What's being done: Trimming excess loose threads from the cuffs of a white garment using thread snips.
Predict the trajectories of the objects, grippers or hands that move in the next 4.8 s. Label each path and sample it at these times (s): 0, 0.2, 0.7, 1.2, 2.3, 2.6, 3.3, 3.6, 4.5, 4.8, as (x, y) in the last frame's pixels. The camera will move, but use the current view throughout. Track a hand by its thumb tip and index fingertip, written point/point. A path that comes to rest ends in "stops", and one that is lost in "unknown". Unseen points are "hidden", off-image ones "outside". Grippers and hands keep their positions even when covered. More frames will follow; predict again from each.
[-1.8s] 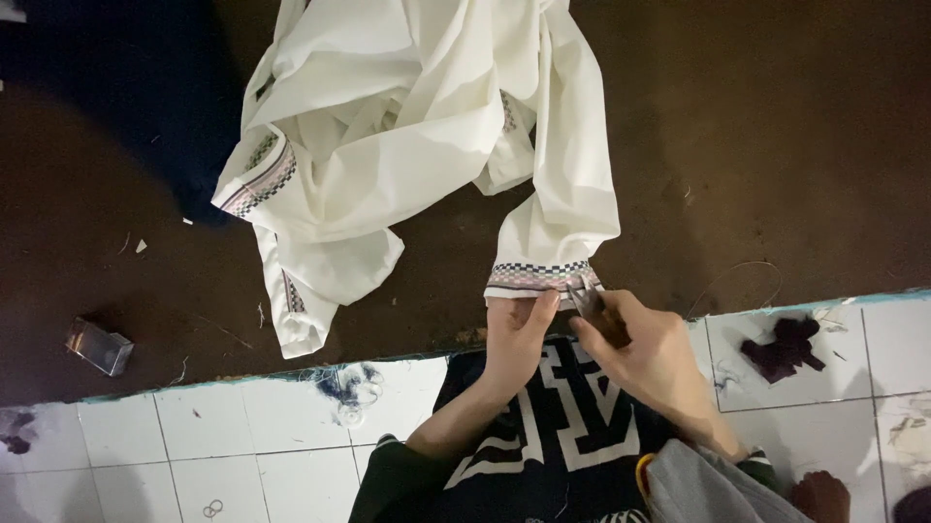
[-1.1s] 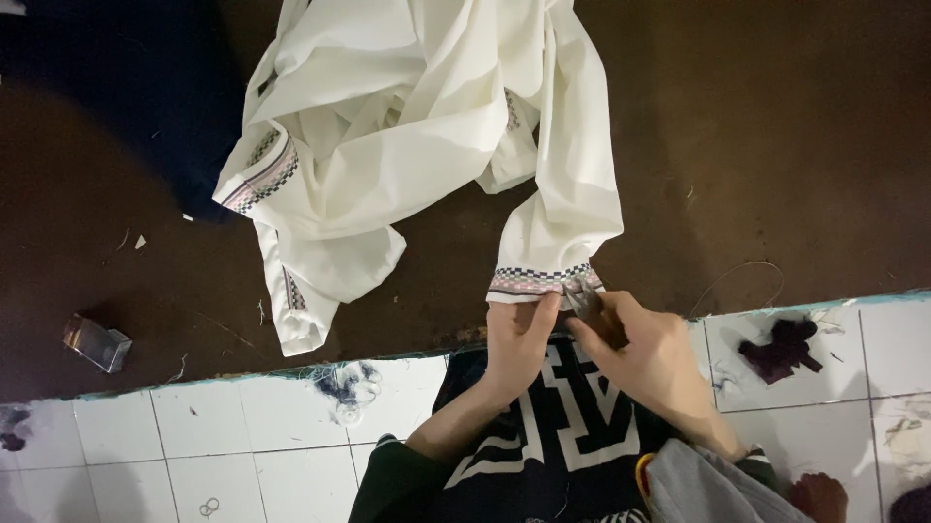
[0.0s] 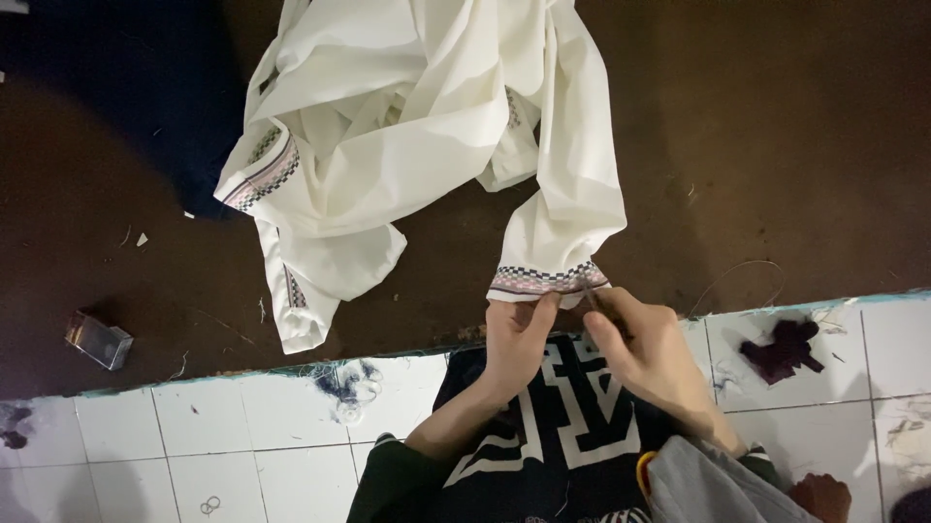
metal thread snips: (596, 304) (610, 311) (602, 302) (635, 301) (623, 312) (598, 311) (588, 310) (586, 309) (600, 333) (570, 323)
left hand: (548, 298)/(552, 270) (547, 301)/(552, 274) (548, 296)/(539, 253) (545, 296)/(536, 252) (529, 293)/(527, 270) (536, 292)/(532, 270) (543, 296)/(543, 280) (540, 295)/(548, 285) (478, 281)/(468, 241) (471, 285)/(461, 246)
right hand: (592, 311)/(585, 321) (592, 320)/(606, 312) (589, 316)/(605, 304) (614, 310)/(618, 295) (598, 322)/(603, 298) (590, 322)/(597, 300) (586, 318)/(589, 302) (591, 312)/(595, 304) (593, 349)/(589, 324) (532, 343)/(548, 284)

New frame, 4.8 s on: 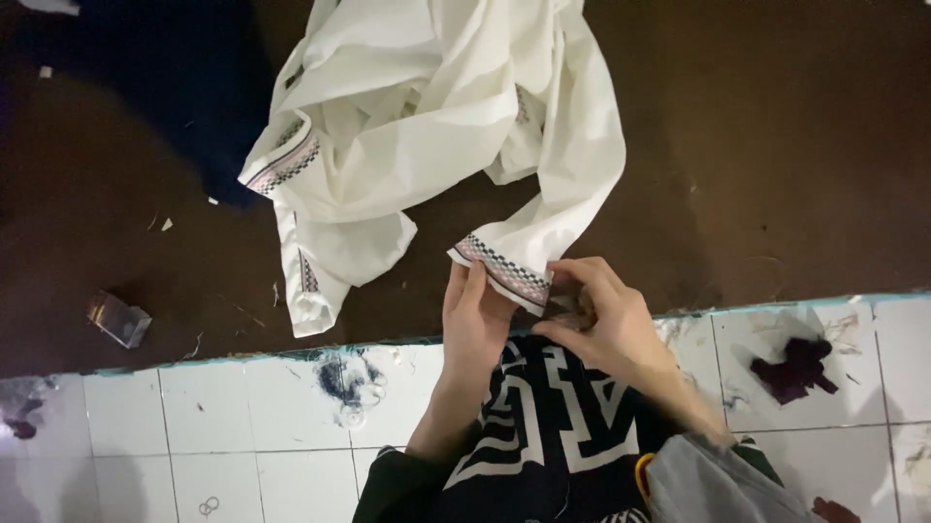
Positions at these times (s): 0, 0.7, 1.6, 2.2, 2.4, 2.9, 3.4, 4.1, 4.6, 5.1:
metal thread snips: (573, 305) (623, 285) (624, 266) (624, 277) (630, 273) (644, 264) (606, 286) (649, 257) (650, 253) (655, 251)
left hand: (478, 268)/(469, 234) (515, 270)/(489, 218) (569, 274)/(566, 240) (590, 258)/(599, 245) (591, 257)/(596, 247) (578, 266)/(583, 259) (567, 251)/(573, 254) (572, 314)/(582, 308) (552, 306)/(562, 284) (532, 262)/(533, 257)
right hand: (535, 325)/(552, 266) (587, 267)/(584, 264) (600, 256)/(594, 254) (608, 255)/(609, 254) (603, 255)/(608, 247) (608, 258)/(599, 257) (592, 297)/(608, 278) (615, 244)/(609, 234) (614, 236)/(599, 239) (623, 236)/(602, 252)

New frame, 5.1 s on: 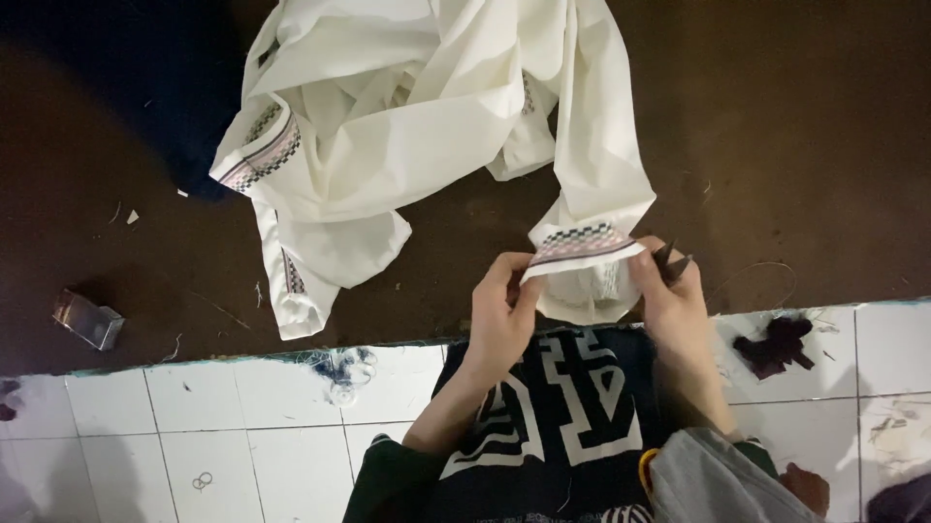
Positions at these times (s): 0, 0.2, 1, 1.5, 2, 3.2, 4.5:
white garment with embroidered cuffs: (438, 125) (439, 126) (434, 130) (435, 128) (425, 132) (413, 150) (422, 113)
metal thread snips: (669, 266) (666, 269) (675, 265) (673, 273) (651, 296) (638, 359) (607, 316)
left hand: (536, 272)/(537, 265) (531, 258)/(542, 267) (511, 282)/(530, 261) (562, 313)/(574, 277) (471, 286)/(461, 324) (482, 324)/(460, 304) (535, 324)/(513, 341)
right hand: (635, 248)/(612, 264) (636, 251)/(623, 283) (670, 273)/(636, 275) (624, 290)/(624, 268) (628, 278)/(640, 282) (611, 342)/(618, 343) (576, 327)/(573, 305)

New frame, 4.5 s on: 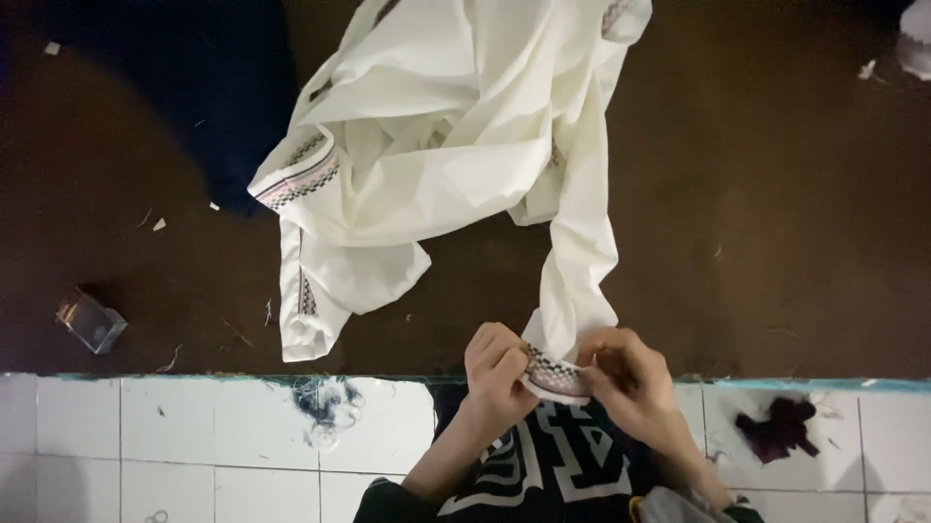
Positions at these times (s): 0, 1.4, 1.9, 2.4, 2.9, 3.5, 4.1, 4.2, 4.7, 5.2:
white garment with embroidered cuffs: (458, 157) (448, 133) (467, 124) (484, 149) (497, 154) (487, 157) (490, 144) (488, 143) stops
metal thread snips: (618, 368) (851, 199) (691, 311) (621, 350) (639, 328) (617, 312) (622, 309) (614, 310) (645, 318) (611, 330)
left hand: (548, 366)/(523, 383) (314, 185)/(273, 163) (345, 235)/(352, 248) (535, 328)/(516, 274) (528, 362)/(505, 342) (493, 294)/(512, 295) (502, 308)/(496, 257) (509, 311)/(496, 260) (484, 316)/(497, 313) (500, 343)/(516, 319)
right hand: (587, 375)/(584, 354) (788, 199)/(805, 134) (652, 311)/(634, 270) (573, 352)/(595, 305) (606, 323)/(600, 311) (582, 305)/(577, 298) (581, 304)/(580, 271) (565, 307)/(577, 295) (628, 327)/(612, 359) (578, 329)/(596, 336)

